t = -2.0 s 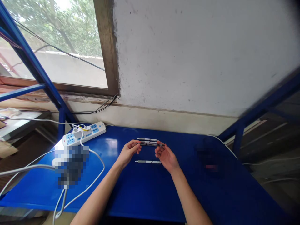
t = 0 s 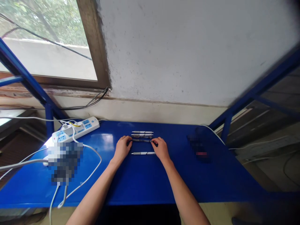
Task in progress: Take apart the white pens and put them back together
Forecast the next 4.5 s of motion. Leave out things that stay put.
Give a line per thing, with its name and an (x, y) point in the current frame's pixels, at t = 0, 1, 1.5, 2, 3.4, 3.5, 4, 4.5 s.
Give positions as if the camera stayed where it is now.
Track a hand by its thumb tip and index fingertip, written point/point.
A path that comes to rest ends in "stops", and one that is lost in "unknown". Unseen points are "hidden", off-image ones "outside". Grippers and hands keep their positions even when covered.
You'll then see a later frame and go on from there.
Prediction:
white pen with grey grip: (143, 153) (142, 147) (143, 143) (144, 140) (143, 138) (144, 139) (145, 140) (149, 140)
left hand: (131, 142)/(133, 141) (140, 147)/(142, 146) (138, 142)/(137, 144) (138, 141)/(138, 141) (137, 141)/(136, 145) (138, 142)/(137, 141) (136, 140)/(136, 141) (135, 141)/(135, 140)
right hand: (153, 142)/(151, 142) (145, 145)/(144, 147) (150, 140)/(148, 140) (153, 138)/(151, 138) (155, 137)/(152, 137) (155, 137)/(152, 138) (156, 137)/(154, 137) (157, 138)/(155, 138)

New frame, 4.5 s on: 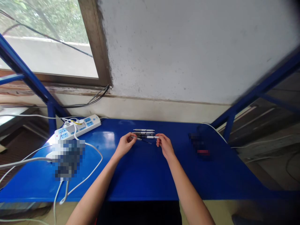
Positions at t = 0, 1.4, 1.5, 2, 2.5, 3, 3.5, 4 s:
white pen with grey grip: (150, 137) (151, 134) (152, 134) (156, 134) (156, 133) (156, 134) (156, 134) (162, 134)

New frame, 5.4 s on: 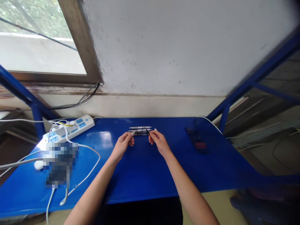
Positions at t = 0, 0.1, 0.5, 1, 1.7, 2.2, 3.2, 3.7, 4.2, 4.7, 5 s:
white pen with grey grip: (155, 131) (155, 131) (156, 131) (155, 131) (156, 131) (156, 129) (142, 136) stops
thin ink refill: (148, 131) (148, 132) (143, 132) (143, 135) (144, 134) (140, 129) hidden hidden hidden hidden hidden
left hand: (133, 134)/(134, 136) (135, 135)/(134, 136) (135, 136)/(133, 136) (135, 136)/(135, 138) (136, 137)/(136, 136) (131, 133)/(133, 138) (133, 134)/(133, 138) (131, 132)/(134, 138) (133, 135)/(134, 144) (135, 137)/(135, 136) (135, 137)/(135, 138)
right hand: (151, 132)/(150, 135) (151, 132)/(150, 135) (147, 135)/(147, 138) (150, 134)/(148, 135) (157, 131)/(156, 130) (158, 131)/(155, 132) (152, 132)/(149, 133) stops

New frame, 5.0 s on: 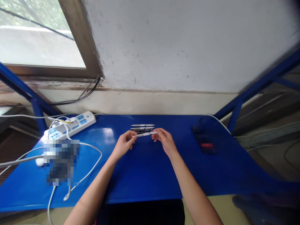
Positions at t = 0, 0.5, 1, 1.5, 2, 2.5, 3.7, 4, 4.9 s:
white pen with grey grip: (144, 134) (146, 133) (147, 131) (147, 133) (148, 144) (149, 150) stops
left hand: (138, 136)/(138, 136) (136, 134)/(138, 138) (135, 133)/(135, 132) (137, 135)/(137, 135) (143, 146)/(143, 147) (145, 149)/(144, 144) (135, 134)/(137, 133) (135, 134)/(137, 133) (139, 132)/(140, 131)
right hand: (157, 130)/(154, 131) (157, 130)/(154, 131) (162, 128)/(155, 127) (163, 128)/(159, 130) (155, 131)/(151, 136) (150, 135)/(151, 131) (150, 135)/(150, 134) (150, 134)/(150, 136) (157, 128)/(154, 130)

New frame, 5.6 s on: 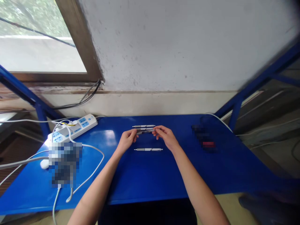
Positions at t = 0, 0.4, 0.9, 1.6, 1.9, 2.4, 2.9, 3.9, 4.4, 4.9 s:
dark translucent pen: (146, 131) (157, 126) (151, 129) (155, 126) (156, 126) (154, 126) (155, 126) (160, 129) (158, 129) (137, 128)
thin ink refill: hidden (142, 130) (145, 132) (149, 135) stops
left hand: (137, 130)/(138, 137) (135, 130)/(135, 131) (136, 130)/(136, 131) (135, 130)/(134, 130) (134, 129)/(136, 128) (136, 131)/(136, 127) (137, 130)/(136, 128) (134, 128)/(137, 129) (136, 129)/(136, 127) (134, 127)/(138, 131)
right hand: (156, 129)/(154, 129) (165, 126)/(164, 126) (159, 129)/(157, 129) (159, 128)/(159, 128) (158, 128)/(155, 127) (157, 130)/(155, 127) (157, 129)/(155, 127) (162, 131)/(160, 130) (159, 131)/(157, 130) (152, 135)/(152, 137)

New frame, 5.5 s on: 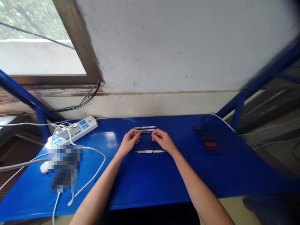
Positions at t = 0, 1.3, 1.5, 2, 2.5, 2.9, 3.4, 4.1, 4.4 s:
dark translucent pen: (142, 131) (160, 130) (161, 131) (152, 128) (150, 130) (148, 132) stops
left hand: (141, 133)/(140, 133) (137, 131)/(137, 132) (136, 130)/(137, 131) (135, 130)/(135, 130) (135, 129)/(136, 130) (139, 131)/(139, 138) (139, 131)/(139, 131) (143, 134)/(141, 138) (141, 133)/(141, 140)
right hand: (152, 135)/(152, 137) (162, 129)/(161, 127) (164, 132)/(164, 132) (158, 130)/(155, 131) (160, 129)/(156, 130) stops

